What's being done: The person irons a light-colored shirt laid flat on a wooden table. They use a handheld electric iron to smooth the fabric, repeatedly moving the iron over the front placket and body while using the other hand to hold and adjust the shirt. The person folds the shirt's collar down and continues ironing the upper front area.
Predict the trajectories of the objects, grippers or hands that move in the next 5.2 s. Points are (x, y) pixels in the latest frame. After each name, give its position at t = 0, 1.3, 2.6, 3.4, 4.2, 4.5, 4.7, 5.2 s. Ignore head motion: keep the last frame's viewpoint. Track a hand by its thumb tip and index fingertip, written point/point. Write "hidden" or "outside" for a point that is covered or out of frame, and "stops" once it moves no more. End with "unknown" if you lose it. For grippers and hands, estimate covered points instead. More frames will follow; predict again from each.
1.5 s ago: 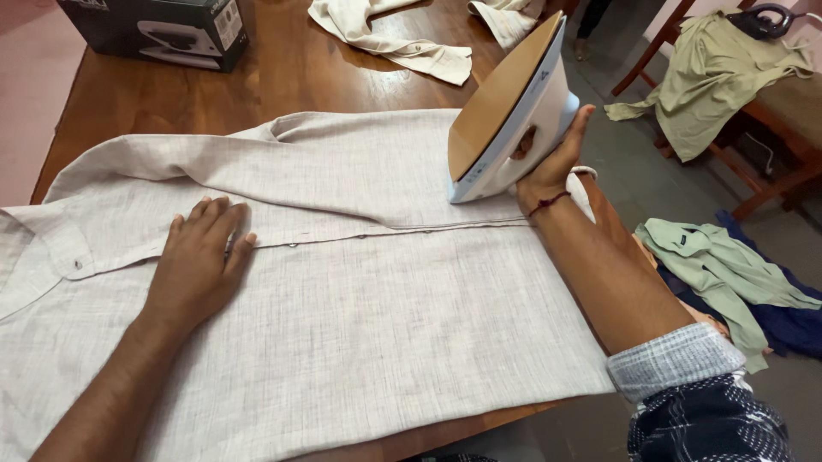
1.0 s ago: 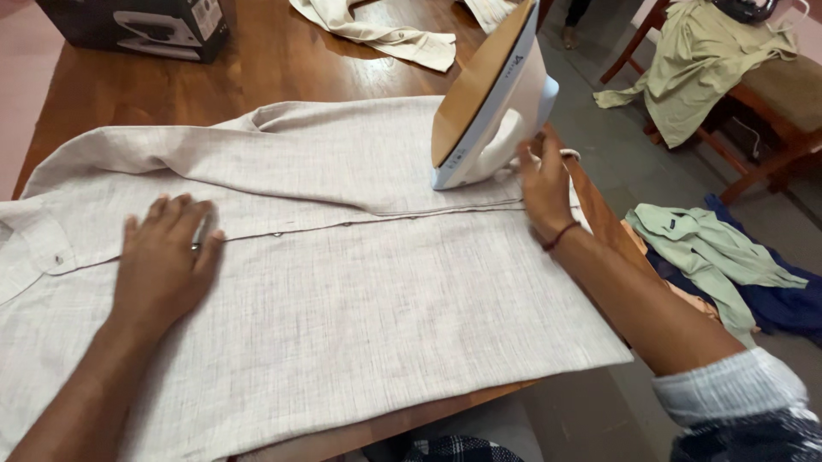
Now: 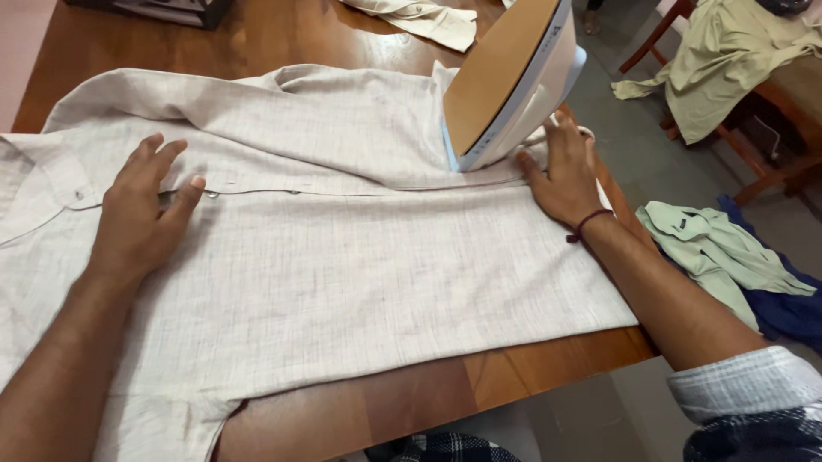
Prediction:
light grey button-up shirt: (321, 221) (328, 211) (324, 214) (317, 201) (315, 202) (317, 203) (316, 202) (324, 201)
left hand: (200, 182)/(182, 143) (113, 348)/(101, 331) (92, 283)/(135, 256) (135, 282)/(129, 265) (82, 259)/(61, 285) (135, 207)/(125, 209) (144, 218)/(136, 212) (114, 253)/(98, 245)
right hand: (521, 155)/(543, 117) (176, 392)/(173, 383) (154, 434)/(98, 391) (249, 278)/(243, 231) (633, 190)/(575, 165) (552, 155)/(533, 130) (459, 192)/(450, 184) (250, 355)/(244, 308)

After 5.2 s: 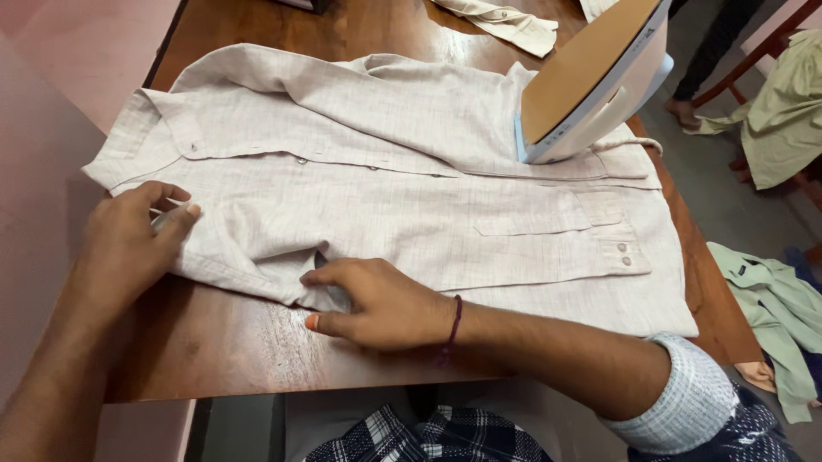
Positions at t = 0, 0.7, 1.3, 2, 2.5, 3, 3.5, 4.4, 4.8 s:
left hand: (193, 212)/(180, 203) (258, 303)/(246, 291) (244, 328)/(237, 309) (194, 223)/(181, 217) (198, 215)/(176, 226) (204, 196)/(194, 197) (214, 210)/(197, 212) (338, 239)/(321, 194) (311, 258)/(281, 203)
right hand: (307, 325)/(304, 281) (356, 309)/(346, 292) (413, 291)/(401, 252) (578, 214)/(603, 198) (624, 198)/(642, 184) (448, 289)/(440, 264) (269, 326)/(277, 310) (387, 253)/(396, 200) (529, 222)/(551, 181)

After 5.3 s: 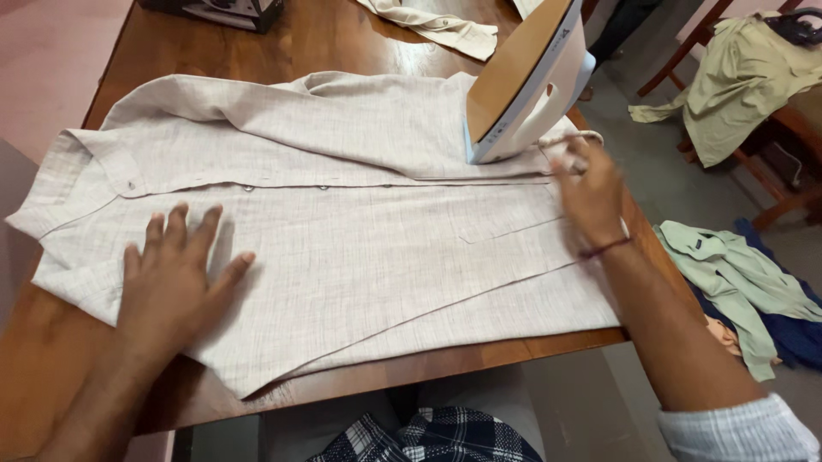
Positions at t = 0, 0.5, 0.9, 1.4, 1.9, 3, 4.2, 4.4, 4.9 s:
white and blue electric iron: (528, 87) (526, 78) (451, 114) (302, 256) (299, 267) (332, 228) (352, 239) (368, 270) (378, 270)
left hand: (249, 255)/(214, 204) (231, 202)/(226, 190) (222, 219)/(213, 212) (232, 229)/(216, 216) (233, 235)/(213, 220) (228, 230)/(211, 213) (227, 230)/(209, 201) stops
right hand: (553, 167)/(569, 142) (555, 72)/(558, 60) (479, 104)/(494, 49) (308, 263)/(279, 210) (301, 275)/(288, 225) (311, 218)/(338, 185) (349, 243)/(346, 193) (370, 277)/(367, 227) (372, 276)/(379, 224)

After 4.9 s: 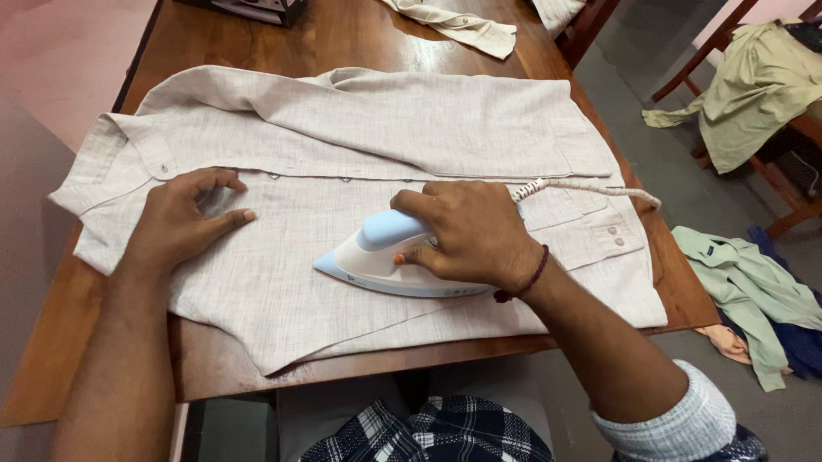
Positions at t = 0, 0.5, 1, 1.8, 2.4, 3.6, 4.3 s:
white and blue electric iron: (405, 257) (413, 284) (417, 229) (407, 261) (415, 225) (459, 207) (519, 202)
right hand: (394, 265)/(402, 216) (417, 297)/(409, 245) (395, 221)/(427, 193) (401, 267)/(417, 223) (390, 216)/(432, 191) (454, 212)/(459, 170) (512, 203)/(520, 164)

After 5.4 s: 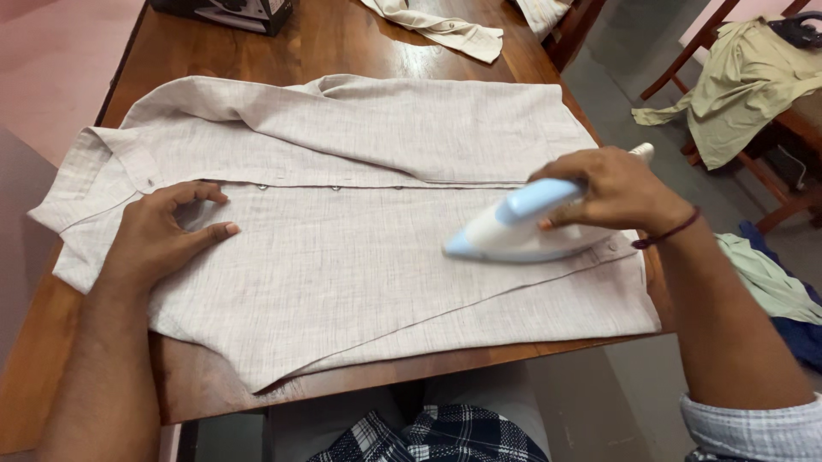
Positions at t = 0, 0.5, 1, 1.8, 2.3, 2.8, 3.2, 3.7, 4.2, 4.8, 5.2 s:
white and blue electric iron: (537, 223) (536, 236) (536, 232) (259, 264) (237, 252) (239, 258) (243, 246) (264, 290) (310, 309) (314, 276) (328, 247)
left hand: (239, 234)/(223, 202) (240, 232)/(223, 201) (237, 232)/(222, 203) (85, 154)/(139, 169) (44, 172)/(143, 166) (56, 178)/(148, 167) (66, 178)/(154, 172) (72, 179)/(157, 174) (80, 175)/(161, 175) (98, 168)/(165, 178) (113, 166)/(168, 178)
right hand: (543, 228)/(530, 189) (551, 241)/(537, 203) (555, 239)/(536, 195) (246, 268)/(265, 220) (207, 254)/(224, 213) (208, 264)/(229, 222) (209, 253)/(238, 213) (255, 297)/(267, 254) (308, 319)/(313, 271) (295, 280)/(316, 239) (296, 241)/(330, 214)

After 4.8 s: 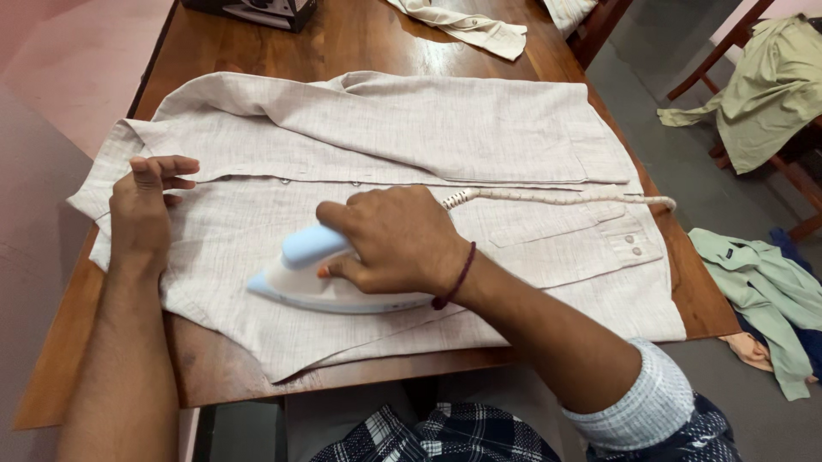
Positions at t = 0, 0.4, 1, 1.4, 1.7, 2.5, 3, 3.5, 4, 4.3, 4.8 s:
white and blue electric iron: (340, 272) (354, 244) (356, 271) (364, 239) (366, 283) (377, 234) (380, 242) (386, 240) (392, 235) (396, 230) (396, 273)
left hand: (134, 159)/(194, 170) (148, 157)/(197, 170) (196, 167)/(199, 171) (240, 214)/(218, 222) (248, 222)/(212, 232) (256, 236)/(216, 232) (260, 239)/(235, 194) (263, 238)/(222, 164) (266, 233)/(233, 180) stops
right hand: (322, 276)/(343, 235) (323, 237)/(357, 210) (342, 275)/(364, 235) (339, 231)/(372, 201) (360, 288)/(372, 243) (351, 223)/(386, 195) (359, 235)/(390, 201) (365, 231)/(397, 200) (374, 229)/(405, 198) (372, 220)/(405, 194) (395, 279)/(400, 233)

